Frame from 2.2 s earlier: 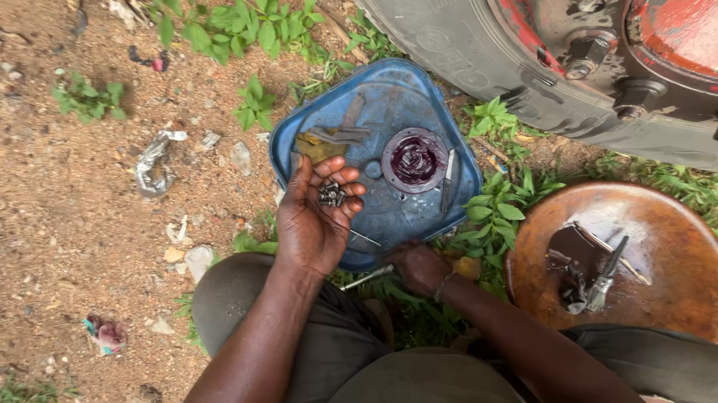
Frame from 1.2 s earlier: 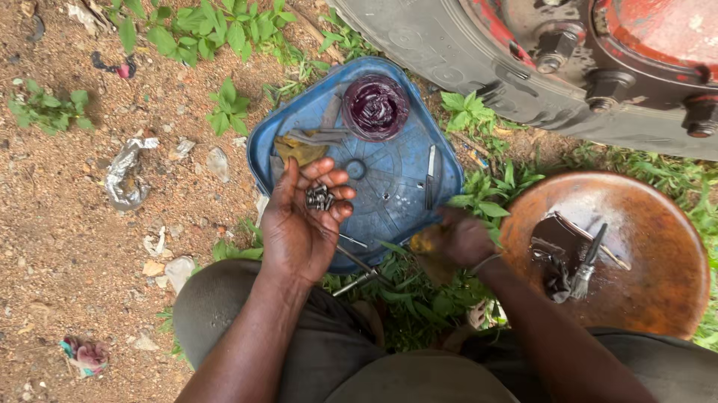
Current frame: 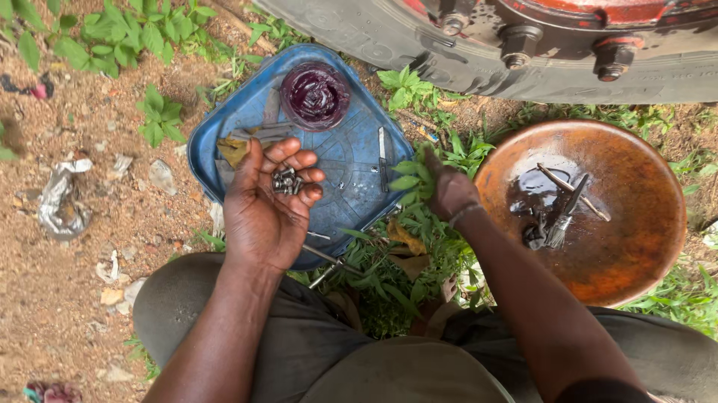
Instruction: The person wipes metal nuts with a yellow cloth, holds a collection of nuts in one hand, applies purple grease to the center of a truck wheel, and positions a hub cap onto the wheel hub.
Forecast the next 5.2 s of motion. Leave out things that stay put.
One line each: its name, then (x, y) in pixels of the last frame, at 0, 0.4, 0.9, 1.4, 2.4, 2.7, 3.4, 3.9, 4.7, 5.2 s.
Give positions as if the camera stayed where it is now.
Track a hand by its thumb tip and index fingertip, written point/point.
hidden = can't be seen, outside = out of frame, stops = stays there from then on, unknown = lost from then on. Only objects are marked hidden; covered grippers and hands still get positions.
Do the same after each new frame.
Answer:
blue square plastic tray: (300, 156) (300, 156) (294, 153) (268, 143) stops
handful of small metal nuts and bolts: (287, 180) (273, 185) (282, 187) (268, 187) (272, 188) (273, 189) (275, 189) (274, 191) (271, 190) (279, 185)
left hand: (246, 144)/(292, 151) (231, 149)/(277, 152) (242, 150)/(287, 155) (227, 151)/(274, 155) (231, 153)/(279, 155) (232, 154)/(279, 155) (231, 156)/(280, 157) (231, 156)/(279, 159) (224, 156)/(275, 162) (235, 147)/(282, 159)
right hand: (435, 186)/(429, 154) (484, 150)/(474, 152) (379, 199)/(379, 190) (449, 159)/(451, 152) (405, 254)/(394, 232) (406, 279)/(395, 266) (406, 252)/(401, 243) (447, 178)/(449, 166) (425, 197)/(436, 192) (446, 190)/(466, 182)

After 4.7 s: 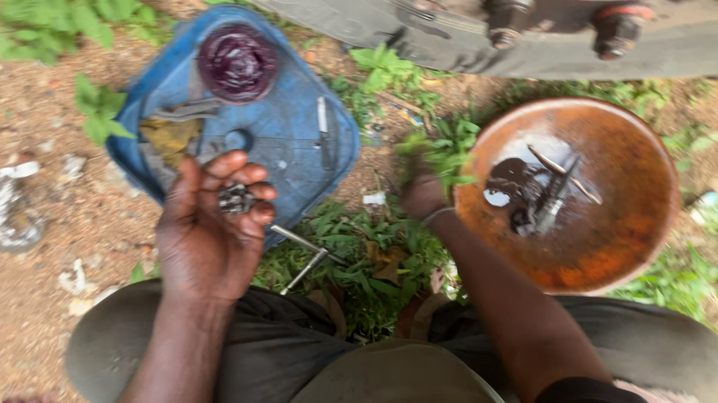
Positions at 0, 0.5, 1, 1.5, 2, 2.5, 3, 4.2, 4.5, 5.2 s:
handful of small metal nuts and bolts: (236, 198) (244, 192) (255, 178) (261, 171) (230, 181) (218, 195) (170, 200) (26, 211) (47, 204) (48, 208)
round brown bowl: (567, 196) (567, 196) (581, 190) (592, 191) (625, 179) (568, 188) stops
left hand: (177, 163)/(239, 166) (190, 152)/(246, 162) (207, 135)/(257, 146) (217, 129)/(263, 141) (177, 142)/(229, 146) (165, 159)/(219, 161) (91, 170)/(156, 159) outside outside/(5, 187) outside/(13, 191)
right hand: (409, 189)/(420, 182) (430, 181)/(450, 172) (472, 186)/(485, 179) (467, 187)/(491, 172) (503, 173)/(528, 163) (390, 190)/(416, 140) (436, 201)/(440, 168) (415, 239)/(395, 215) (423, 266)/(413, 246) (459, 174)/(459, 146)

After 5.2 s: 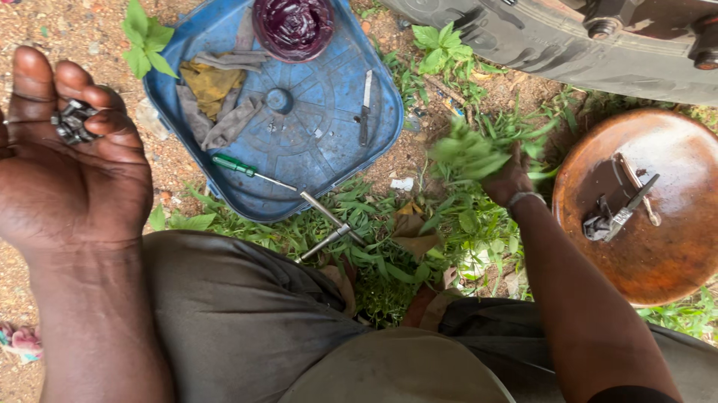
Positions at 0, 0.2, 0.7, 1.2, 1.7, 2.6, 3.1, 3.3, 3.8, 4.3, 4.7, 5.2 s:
blue square plastic tray: (277, 101) (277, 101) (277, 101) (277, 101) (277, 101) (277, 101) (277, 100) (249, 81) (244, 72) (281, 109) (318, 134) (312, 141)
handful of small metal nuts and bolts: (74, 121) (71, 117) (80, 115) (94, 113) (91, 107) (97, 111) (97, 107) (80, 100) (86, 100) (77, 91) (75, 93) (175, 137)
left hand: outside/(40, 93) (28, 97)/(46, 99) (40, 75)/(53, 91) outside/(57, 83) outside/(55, 85) outside/(65, 80) outside/(69, 75) outside/(46, 62) outside/(55, 63) outside/(60, 35) outside/(68, 43) (152, 87)/(204, 98)
right hand: (485, 182)/(492, 153) (506, 169)/(527, 146) (486, 192)/(477, 159) (411, 253)/(414, 244) (364, 260)/(340, 217) (414, 261)/(384, 235) (367, 180)/(369, 187) (336, 163)/(331, 159) (350, 176)/(350, 155) (400, 202)/(388, 181) (409, 233)/(400, 196) (350, 155)/(325, 154)

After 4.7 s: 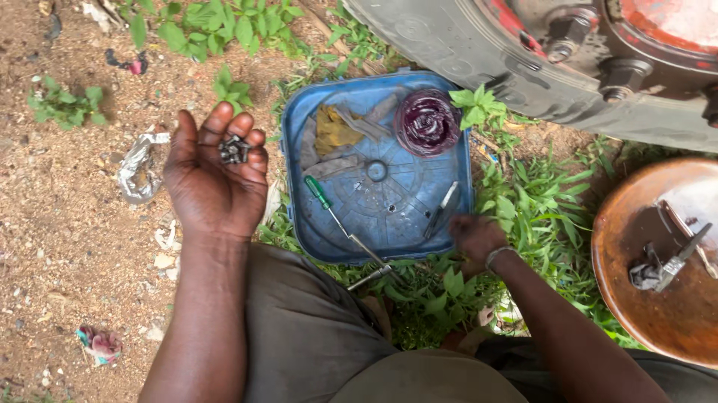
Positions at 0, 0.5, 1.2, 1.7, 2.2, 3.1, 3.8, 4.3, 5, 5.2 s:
blue square plastic tray: (377, 169) (368, 183) stops
metal hub cap with purple grease inside: (427, 121) (427, 121) (427, 121) (427, 121) (427, 121) (431, 141) (387, 116) (528, 236) (671, 277) (701, 279)
handful of small metal nuts and bolts: (233, 150) (295, 175) (408, 208) (434, 208) (428, 229) stops
left hand: (175, 116)/(225, 116) (269, 141)/(303, 147) (342, 165)/(376, 172) (294, 141)/(332, 140) (310, 134)/(341, 139) (395, 138)/(398, 139) (317, 134)/(314, 125) (432, 219)/(447, 199) (556, 249)/(566, 224) (578, 254)/(590, 230)
right hand: (463, 262)/(454, 225) (410, 188)/(388, 187) (408, 194)/(400, 197) (446, 199)/(443, 184) (454, 210)/(450, 206) (440, 241)/(440, 239) (482, 213)/(481, 201) (585, 266)/(571, 249) outside outside

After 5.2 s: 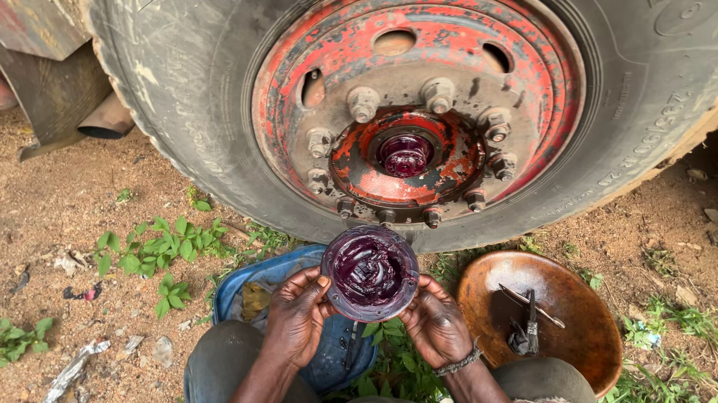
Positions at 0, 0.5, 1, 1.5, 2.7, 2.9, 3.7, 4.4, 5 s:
metal hub cap with purple grease inside: (370, 273) (375, 272) (380, 269) (418, 227) (427, 193) (427, 194) (421, 201) stops
left hand: (324, 278)/(333, 269) (334, 277)/(341, 268) (340, 274)/(346, 265) (411, 228)/(409, 207) (399, 176)/(418, 184) (397, 176)/(418, 184) (411, 193)/(413, 196) (406, 184)/(413, 188) (407, 183)/(415, 189)
right hand: (419, 292)/(410, 278) (423, 288)/(415, 277) (429, 287)/(421, 274) (443, 229)/(445, 229) (420, 158)/(428, 156) (422, 160)/(429, 157) (417, 161)/(423, 160) stops

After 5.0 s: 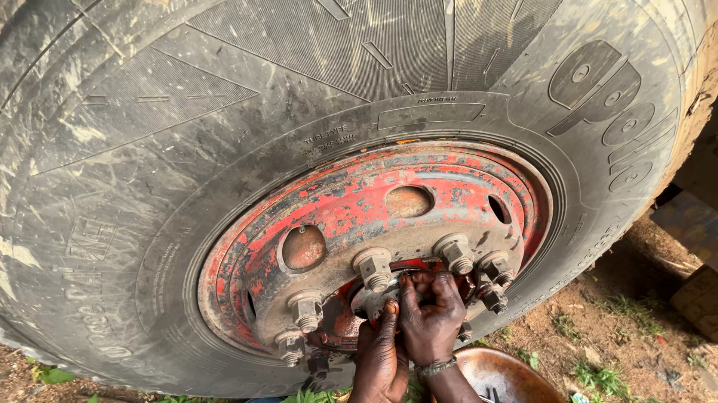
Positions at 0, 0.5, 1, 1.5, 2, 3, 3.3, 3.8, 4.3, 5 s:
metal hub cap with purple grease inside: (385, 298) (384, 295) (383, 297) (383, 297) (382, 296) (385, 282) (383, 286) (391, 307) stops
left hand: (388, 305)/(390, 302) (386, 304)/(393, 300) (388, 306)/(393, 299) (387, 304)/(390, 302) (371, 302)/(384, 298) outside outside outside outside outside
right hand: (406, 282)/(414, 287) (417, 272)/(415, 287) (409, 275)/(416, 285) (409, 278)/(420, 284) (409, 276)/(411, 283) (414, 265)/(422, 281) (410, 276)/(417, 278) outside outside outside

